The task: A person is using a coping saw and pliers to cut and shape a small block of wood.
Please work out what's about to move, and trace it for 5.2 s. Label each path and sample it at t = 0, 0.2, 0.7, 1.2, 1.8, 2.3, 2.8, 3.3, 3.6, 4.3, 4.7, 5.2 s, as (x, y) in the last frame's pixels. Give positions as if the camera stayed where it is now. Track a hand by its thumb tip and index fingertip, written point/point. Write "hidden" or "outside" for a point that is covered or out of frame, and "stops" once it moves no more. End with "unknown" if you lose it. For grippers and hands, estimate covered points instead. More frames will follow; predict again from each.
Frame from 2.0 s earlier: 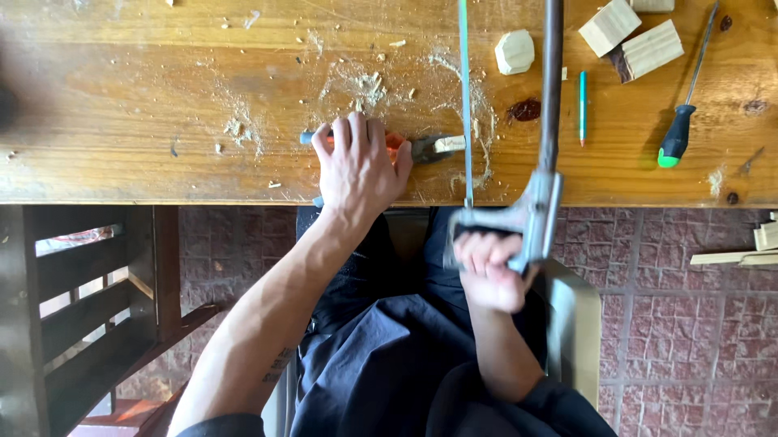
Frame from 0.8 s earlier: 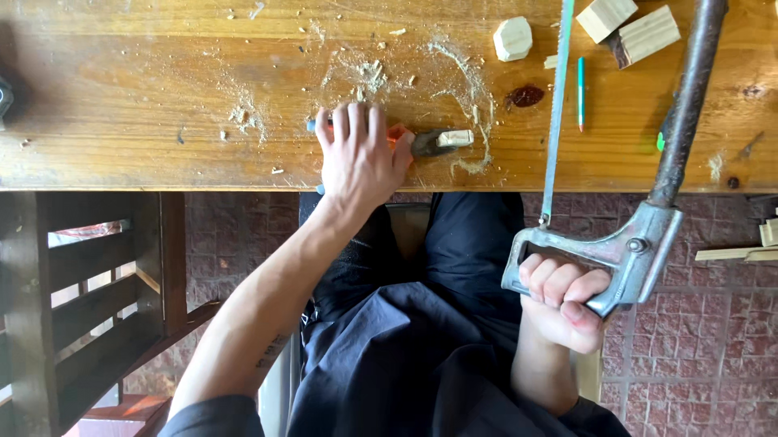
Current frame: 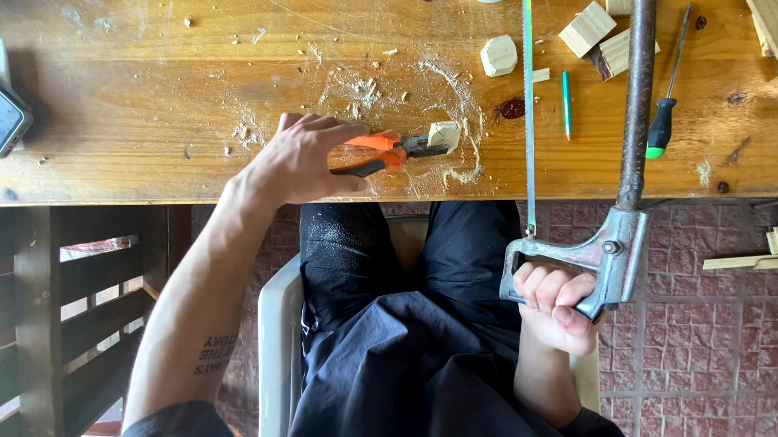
metal-framed hacksaw: (631, 187) (621, 185) (610, 187) (594, 195) (552, 156) (542, 139) (530, 148) (517, 181) (520, 174) (516, 155) (526, 150) (534, 147)
small wood block marked with an X: (445, 136) (445, 133) (447, 131) (444, 138) (444, 143) (442, 145) (439, 146) (437, 157) (437, 153) (438, 155) (438, 154) (440, 148)
left hand: (370, 185)/(368, 129) (369, 175)/(369, 126) (368, 167)/(366, 128) (360, 166)/(362, 128) (367, 183)/(369, 136) (365, 190)/(369, 137) (361, 197)/(364, 143) (395, 189)/(374, 144) (385, 157)/(369, 138) (384, 150)/(368, 144) stops
right hand: (556, 316)/(563, 315) (552, 313)/(559, 312) (548, 312)/(555, 310) (540, 318)/(548, 315) (506, 282)/(513, 283) (489, 258)/(497, 259) (468, 261)/(476, 262) (461, 278)/(468, 282) (462, 278)/(470, 282) (474, 268)/(483, 269) (479, 271)/(486, 270) (485, 265)/(488, 266)

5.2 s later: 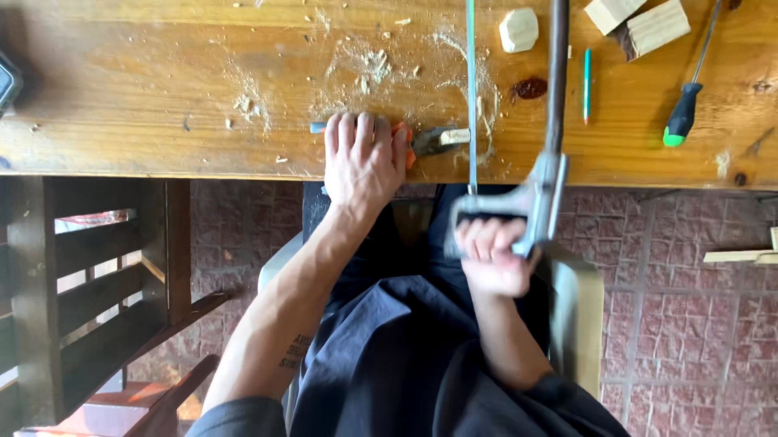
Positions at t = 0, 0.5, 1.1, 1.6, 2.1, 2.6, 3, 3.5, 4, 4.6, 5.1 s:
metal-framed hacksaw: (554, 138) (554, 141) (558, 157) (558, 142) (560, 204) (556, 130) (561, 120) (565, 151) (563, 214) (553, 161) (561, 133)
small wood block marked with an X: (455, 136) (457, 140) (457, 138) (457, 138) (457, 137) (457, 135) (461, 142) (459, 131) (463, 140) (452, 111) (459, 124)
left hand: (401, 133)/(380, 129) (402, 133)/(381, 129) (403, 135)/(383, 129) (401, 134)/(382, 130) (403, 129)/(382, 125) (404, 134)/(383, 130) (406, 134)/(386, 130) (404, 130)/(385, 125) (406, 131)/(389, 126) (398, 115)/(383, 116) (404, 117)/(387, 118)
right hand: (496, 258)/(498, 260) (496, 263)/(499, 265) (505, 272)/(497, 277) (515, 266)/(501, 273) (521, 301)/(513, 303) (510, 252)/(506, 257) (514, 247)/(510, 251) (510, 278)/(511, 281) (522, 312)/(512, 313) (507, 274)/(509, 276) (511, 254)/(510, 258)

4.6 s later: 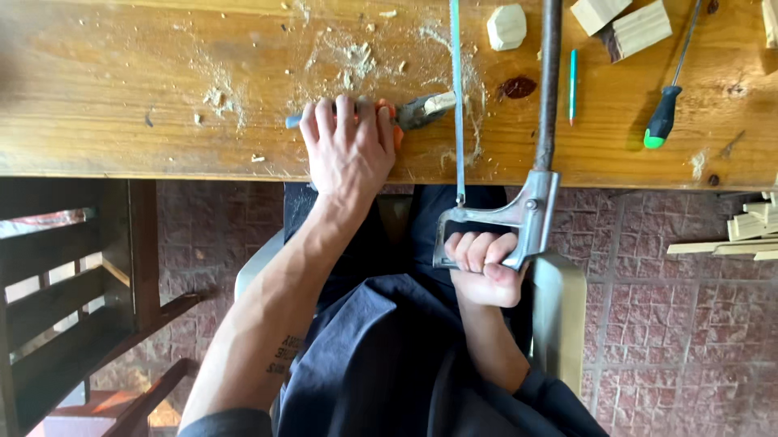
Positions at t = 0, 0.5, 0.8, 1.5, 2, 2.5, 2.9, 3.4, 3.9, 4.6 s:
metal-framed hacksaw: (543, 155) (553, 127) (559, 138) (550, 162) (534, 185) (570, 140) (632, 210) (592, 193) (578, 185) (560, 137)
small wood block marked with an X: (440, 102) (448, 115) (449, 116) (455, 117) (452, 104) (451, 102) (456, 104) (449, 111) stops
left hand: (383, 106)/(367, 106) (390, 108)/(371, 108) (395, 109)/(375, 107) (395, 110)/(381, 112) (398, 101)/(375, 102) (397, 102)/(376, 103) (396, 105)/(377, 87) (374, 165)/(381, 109) (370, 141)/(387, 113) (368, 143)/(382, 112)
right hand: (497, 272)/(498, 274) (501, 252)/(500, 255) (505, 252)/(503, 252) (480, 269)/(483, 267) (461, 269)/(463, 267) (517, 270)/(517, 266) (536, 315)/(538, 309) (524, 309)/(530, 304) (515, 305)/(523, 301) (501, 268)/(504, 269)

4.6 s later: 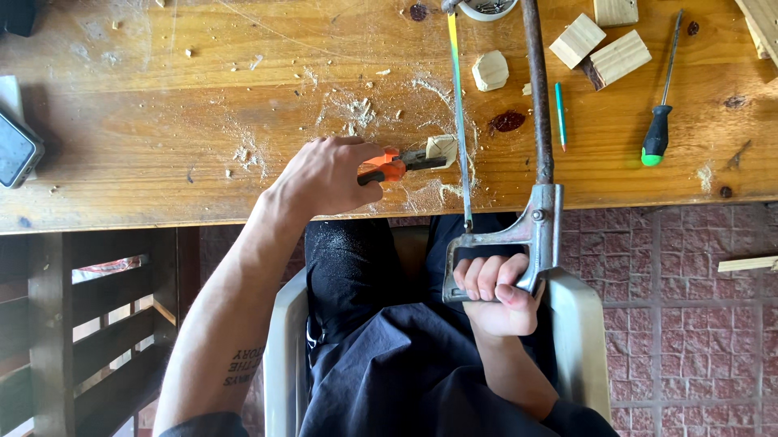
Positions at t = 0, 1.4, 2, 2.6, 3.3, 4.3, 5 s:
metal-framed hacksaw: (545, 166) (532, 207) (534, 171) (542, 205) (524, 143) (544, 226) (540, 153)
orange-handled pliers: (383, 165) (389, 175) (387, 177) (389, 179) (389, 180) stops
small wood block marked with an X: (442, 151) (440, 169) (440, 166) (441, 167) (442, 167) (445, 174) (447, 171)
left hand: (371, 184)/(383, 157) (395, 168)/(374, 162) (386, 154)/(374, 158) (387, 154)/(372, 158) (391, 159)/(374, 164) stops
right hand: (502, 293)/(506, 294) (506, 333)/(510, 329) (519, 304)/(526, 302) (539, 320)/(528, 318) (520, 275)/(511, 272) (516, 330)/(513, 324) (504, 279)/(503, 280)

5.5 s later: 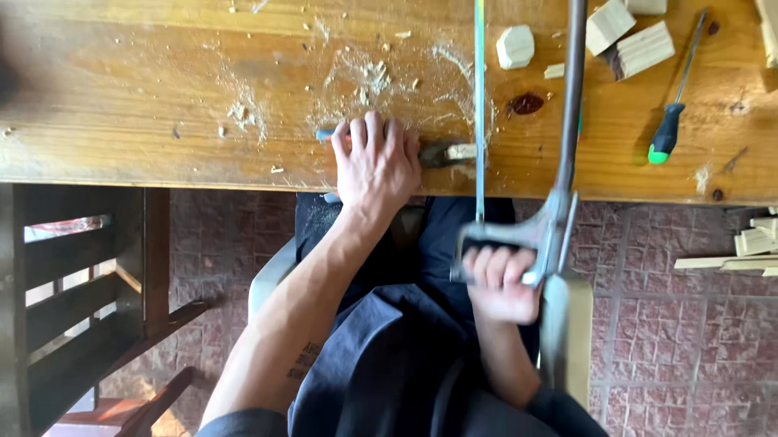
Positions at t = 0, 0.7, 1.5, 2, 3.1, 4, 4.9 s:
metal-framed hacksaw: (565, 176) (566, 154) (572, 211) (580, 196) (574, 197) (569, 188) (579, 172)
orange-handled pliers: (405, 155) (408, 146) (400, 132) (405, 132) (409, 127) (408, 128) (418, 137)
small wood block marked with an X: (462, 152) (465, 139) (458, 118) (461, 118) (463, 110) (463, 116) (472, 131)
left hand: (412, 134)/(392, 137) (415, 119)/(394, 125) (405, 110)/(385, 116) (419, 130)/(395, 121) (418, 112)/(398, 117) (421, 113)/(398, 118) (429, 122)/(406, 120)
right hand: (512, 286)/(512, 288) (523, 266)/(518, 268) (534, 313)/(530, 309) (531, 297)/(536, 281) (552, 256)/(542, 277) (552, 252)/(542, 244) (552, 229)/(540, 225)

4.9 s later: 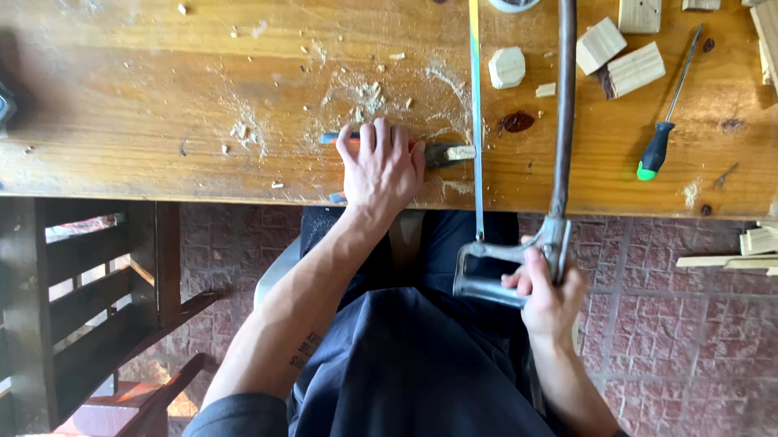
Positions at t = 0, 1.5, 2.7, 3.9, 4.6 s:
metal-framed hacksaw: (560, 197) (557, 206) (542, 208) (548, 199) (518, 204)
small wood block marked with an X: (461, 153) (461, 138) (460, 143) (455, 140) (455, 133)
left hand: (420, 144)/(399, 141) (421, 137)/(398, 133) (414, 181)/(384, 130) stops
right hand: (532, 250)/(522, 244) (535, 261)/(524, 264) (534, 308)/(551, 278) (518, 300)/(518, 307) (480, 303)/(491, 312)

